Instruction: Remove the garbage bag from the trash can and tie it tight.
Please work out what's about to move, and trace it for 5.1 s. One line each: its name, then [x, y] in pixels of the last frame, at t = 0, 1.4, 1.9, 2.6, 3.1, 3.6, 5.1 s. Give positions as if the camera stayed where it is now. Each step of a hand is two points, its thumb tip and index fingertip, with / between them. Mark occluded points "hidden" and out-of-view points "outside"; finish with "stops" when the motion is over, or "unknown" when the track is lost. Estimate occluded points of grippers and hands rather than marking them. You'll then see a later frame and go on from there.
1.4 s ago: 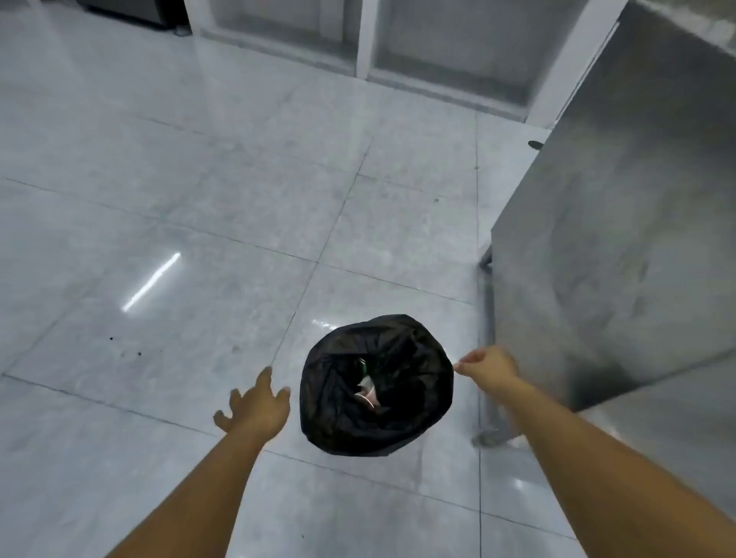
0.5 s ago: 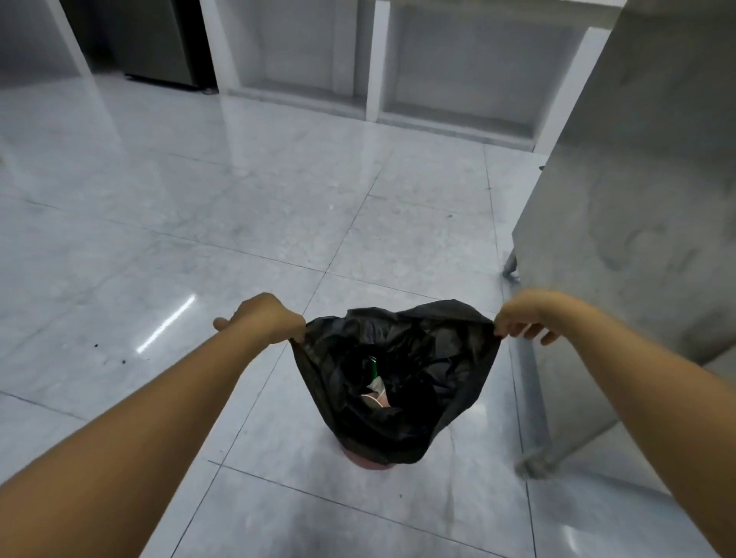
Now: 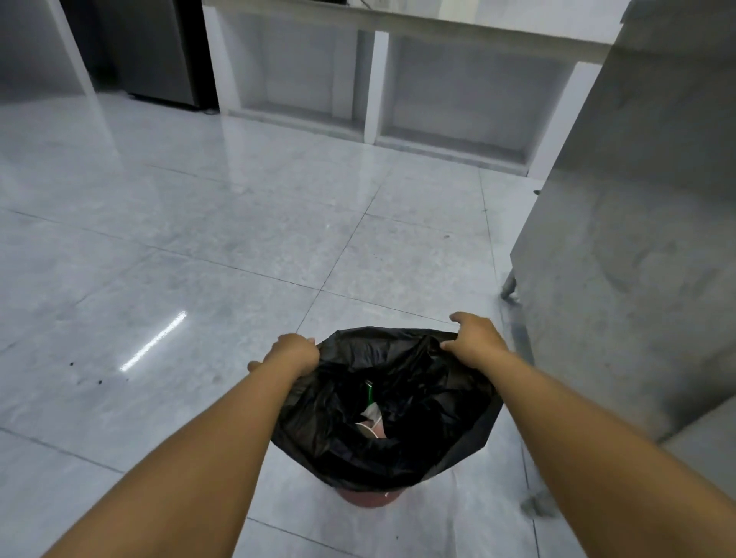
black garbage bag: [385, 408] [405, 383] [403, 382] [401, 374] [398, 391] [398, 385] [391, 383]
left hand: [308, 344]/[290, 349] [359, 434]/[359, 429] [369, 339]/[370, 317] [322, 306]/[315, 307] [396, 327]/[416, 304] [393, 311]/[403, 311] [380, 271]/[367, 274]
right hand: [441, 343]/[452, 319] [450, 443]/[451, 440] [484, 353]/[483, 345] [485, 329]/[494, 328] [423, 312]/[416, 305] [451, 400]/[411, 283] [413, 340]/[424, 327]

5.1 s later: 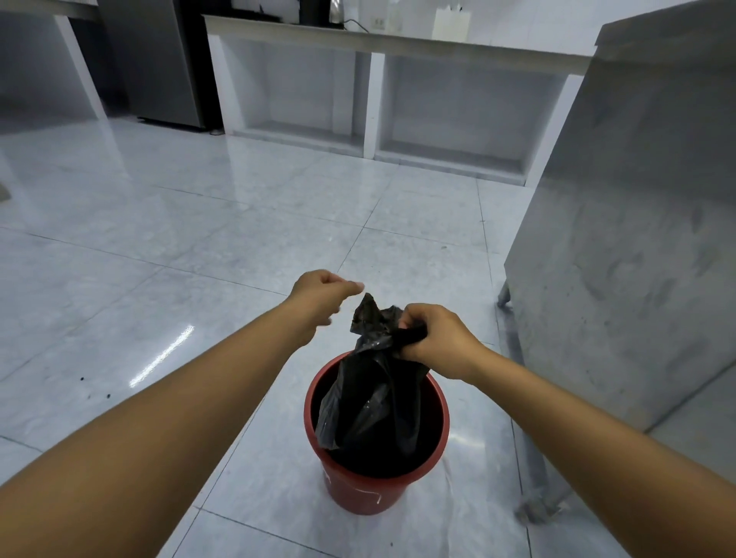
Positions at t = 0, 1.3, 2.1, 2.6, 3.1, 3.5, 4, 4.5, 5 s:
black garbage bag: [374, 391] [370, 412] [384, 416] [371, 404] [382, 395] [382, 399] [390, 395] [394, 388] [388, 393]
clear plastic tie strip: [447, 518] [447, 518] [447, 518] [431, 504] [446, 341] [425, 366] [339, 407] [347, 428] [405, 472]
left hand: [363, 287]/[352, 290] [410, 380]/[410, 330] [389, 364]/[384, 351] [396, 355]/[390, 344] [391, 358]/[386, 341] [394, 363]/[384, 326] [411, 352]/[389, 366] [380, 345]/[351, 401] [373, 429]/[374, 452]
right hand: [394, 351]/[403, 338] [386, 340]/[374, 339] [443, 517]/[461, 526] [451, 520]/[458, 527] [467, 352]/[469, 356] [419, 354]/[422, 356] [441, 357]/[449, 360] [456, 436]/[459, 437] [403, 446]/[405, 450]

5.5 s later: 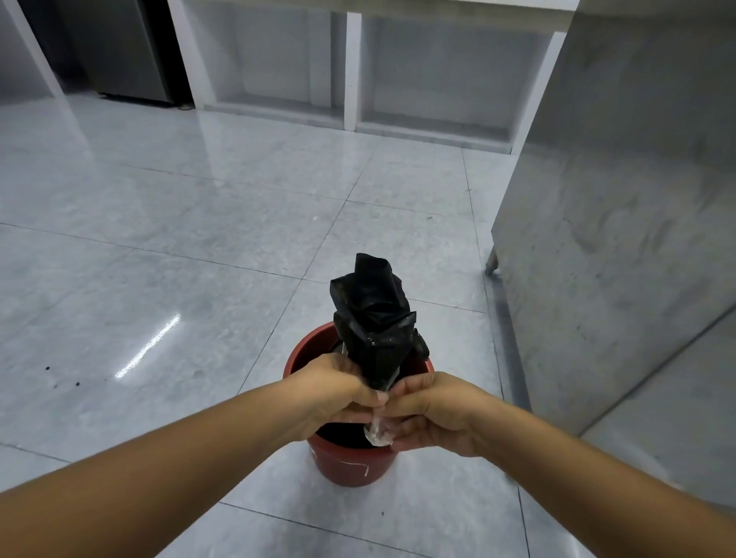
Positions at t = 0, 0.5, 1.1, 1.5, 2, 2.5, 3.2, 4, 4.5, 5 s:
black garbage bag: [375, 334] [375, 334] [375, 334] [375, 334] [375, 334] [375, 334] [375, 334] [333, 365] [264, 186] hidden
clear plastic tie strip: [378, 426] [368, 408] [361, 396] [358, 397] [375, 407] [371, 404] [365, 379] [354, 381] [344, 309] hidden
left hand: [387, 403]/[386, 379] [392, 407]/[378, 384] [381, 417]/[363, 399] [372, 407]/[359, 395] [376, 396]/[376, 405] [368, 401]/[375, 405] [306, 372]/[299, 372] [331, 346]/[336, 325] [306, 245]/[307, 238] unknown
right hand: [376, 423]/[378, 415] [406, 388]/[388, 395] [376, 381]/[374, 379] [374, 402]/[354, 387] [363, 427]/[371, 405] [387, 406]/[371, 387] [428, 376]/[433, 370] [393, 348]/[395, 345] [410, 290]/[399, 283] unknown

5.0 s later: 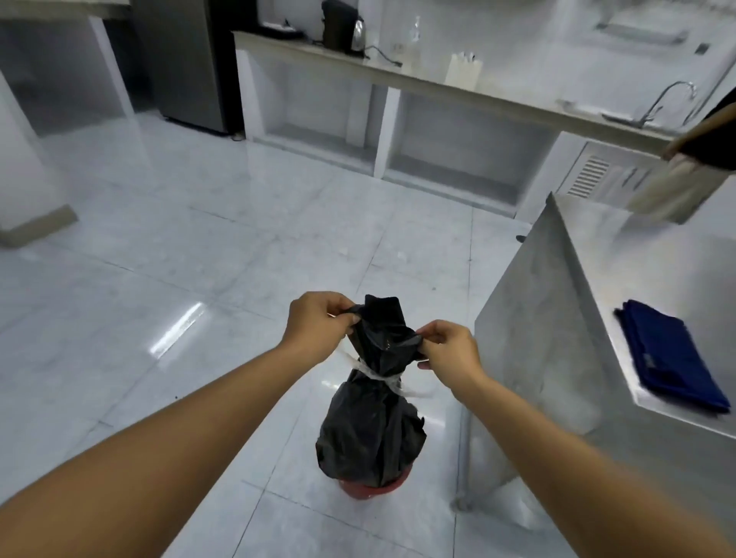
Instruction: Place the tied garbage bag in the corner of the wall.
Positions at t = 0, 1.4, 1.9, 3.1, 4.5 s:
black garbage bag: [373, 405] outside outside outside outside
clear plastic tie strip: [382, 379] outside outside outside outside
left hand: [351, 319]/[358, 317] outside outside outside outside
right hand: [424, 347]/[415, 342] outside outside outside outside

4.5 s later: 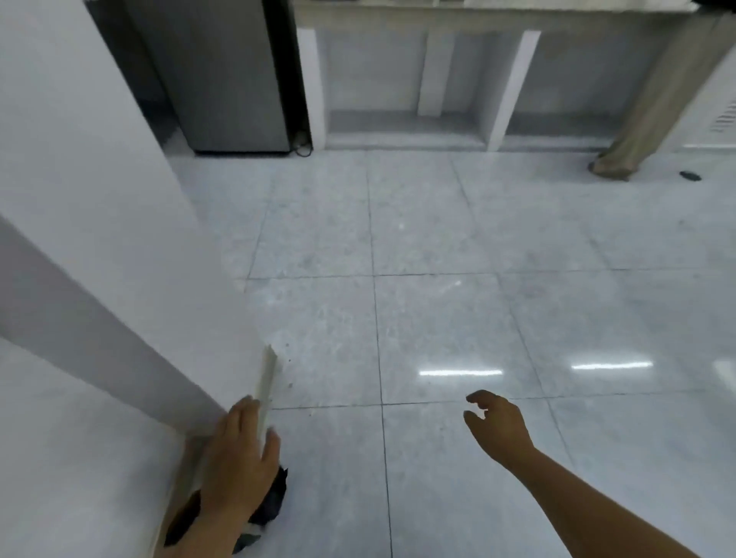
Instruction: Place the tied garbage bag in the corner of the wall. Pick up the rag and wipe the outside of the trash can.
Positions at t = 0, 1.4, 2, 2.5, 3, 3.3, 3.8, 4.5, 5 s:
left hand: [272, 438]/[255, 418] outside outside outside outside outside outside outside outside
right hand: [466, 416]/[466, 402] outside unknown

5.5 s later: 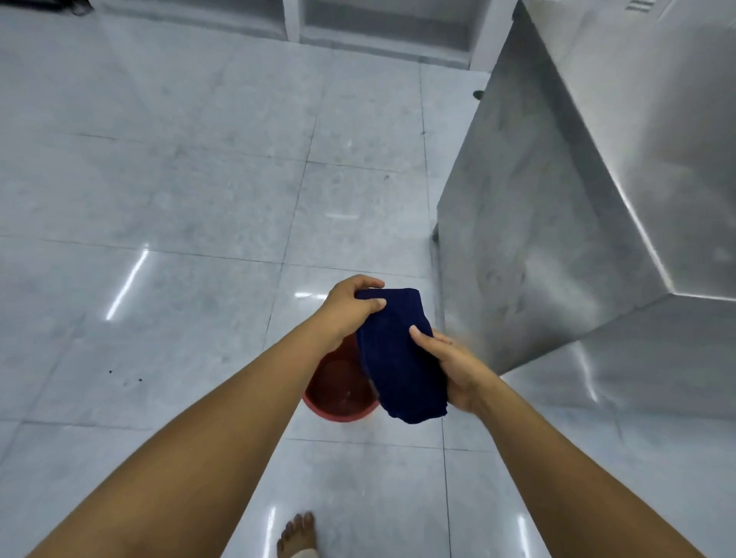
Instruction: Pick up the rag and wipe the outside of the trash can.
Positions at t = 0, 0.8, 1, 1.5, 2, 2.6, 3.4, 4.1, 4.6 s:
red plastic trash can: [340, 385] [342, 373] [341, 374] [342, 374] [337, 366] [328, 357] [316, 348] [323, 366] [312, 361]
dark blue rag: [400, 354] [425, 371] [425, 375] [425, 383] [409, 391] [366, 368] [336, 345] [338, 352] [350, 358]
left hand: [383, 300]/[385, 284] [390, 399]/[378, 391] [386, 401]/[378, 393] [354, 420]/[376, 408] [333, 387]/[354, 370] [334, 362]/[343, 324] [306, 353]/[322, 319] [318, 352]/[327, 333] [298, 357]/[310, 333]
right hand: [407, 329]/[395, 330] [428, 359]/[421, 355] [429, 364]/[421, 362] [431, 370]/[424, 370] [413, 377]/[407, 377] [370, 357]/[368, 371] [331, 366]/[335, 348] [340, 344]/[335, 344] [347, 362]/[352, 350]

